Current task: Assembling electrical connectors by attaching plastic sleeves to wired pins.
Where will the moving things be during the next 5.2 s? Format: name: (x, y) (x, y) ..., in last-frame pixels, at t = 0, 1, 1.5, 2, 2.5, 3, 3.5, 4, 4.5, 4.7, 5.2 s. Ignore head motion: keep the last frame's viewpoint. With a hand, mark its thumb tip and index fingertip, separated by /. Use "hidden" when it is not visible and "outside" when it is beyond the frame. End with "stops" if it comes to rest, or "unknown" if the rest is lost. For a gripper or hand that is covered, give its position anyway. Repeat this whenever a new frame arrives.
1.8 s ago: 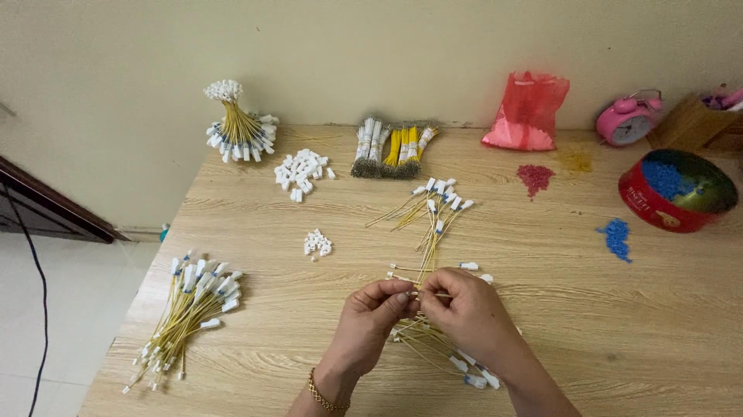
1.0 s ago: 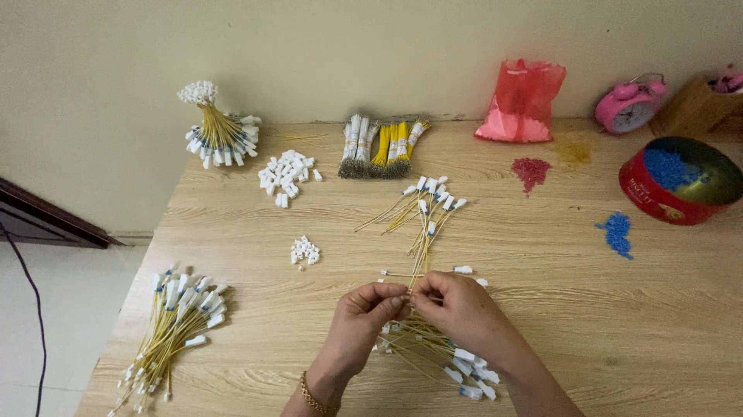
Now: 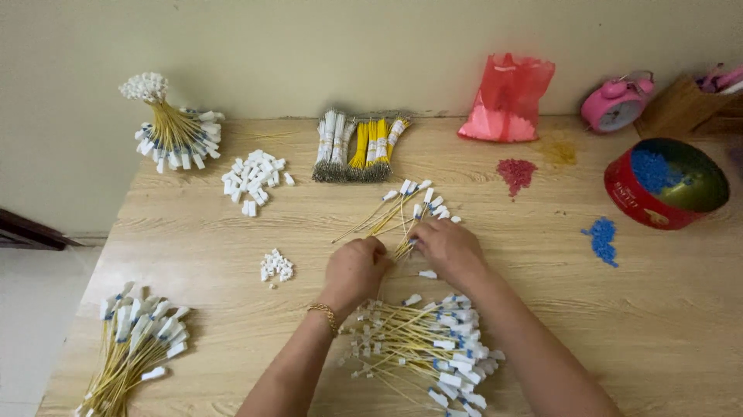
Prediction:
yellow wire with white connector: (401, 248) (414, 312) (404, 320) (403, 320) (397, 322) (386, 308) (385, 313) (392, 321) stops
left hand: (388, 262)/(379, 256) (361, 320)/(368, 321) (358, 314)/(378, 310) (370, 318)/(383, 315) (369, 318)/(374, 321) (279, 289)/(275, 279) (274, 281)/(273, 279) (344, 311)/(351, 308) (362, 326)/(373, 318) stops
right hand: (417, 244)/(414, 237) (455, 331)/(459, 293) (404, 328)/(405, 323) (404, 323)/(401, 327) (399, 327)/(399, 323) (385, 316)/(387, 316) (381, 319)/(381, 320) (392, 334)/(395, 341) (402, 335)/(408, 341) (400, 336)/(405, 341) (399, 334)/(404, 336)

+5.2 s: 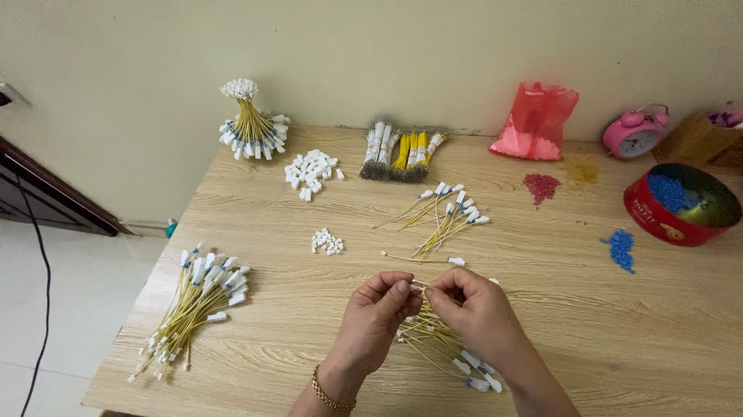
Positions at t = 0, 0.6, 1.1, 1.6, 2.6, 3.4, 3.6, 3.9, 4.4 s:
yellow wire with white connector: (430, 286) (427, 289) (427, 295) (428, 293) (441, 301) (445, 301) (438, 297) hidden hidden
left hand: (400, 284)/(408, 279) (409, 286)/(418, 290) (409, 287)/(414, 296) (404, 286)/(414, 291) (409, 290)/(418, 290) (419, 295)/(427, 294) (420, 297)/(425, 296) (390, 289)/(391, 284) (372, 261)/(371, 247)
right hand: (431, 295)/(435, 299) (431, 291)/(431, 295) (429, 297)/(431, 298) (435, 297)/(435, 299) (433, 302)/(441, 304) (437, 301)/(443, 300) (435, 301)/(440, 303) (463, 262)/(464, 256) (463, 268)/(467, 263)

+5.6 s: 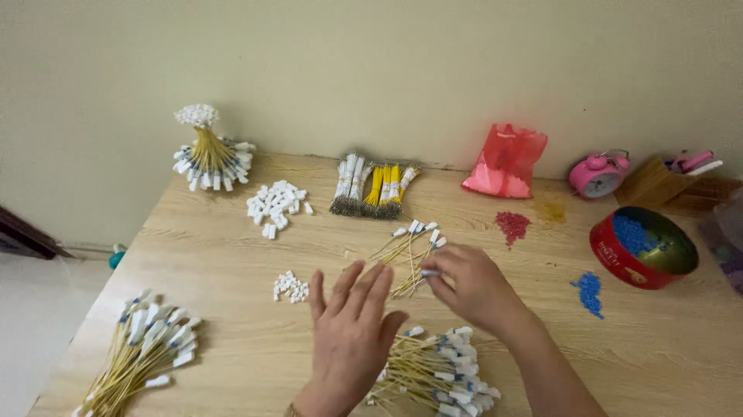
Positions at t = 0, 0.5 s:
yellow wire with white connector: (409, 281) (445, 330)
left hand: (400, 308)/(386, 270) (389, 345)/(387, 344)
right hand: (429, 279)/(426, 267) (502, 327)/(495, 312)

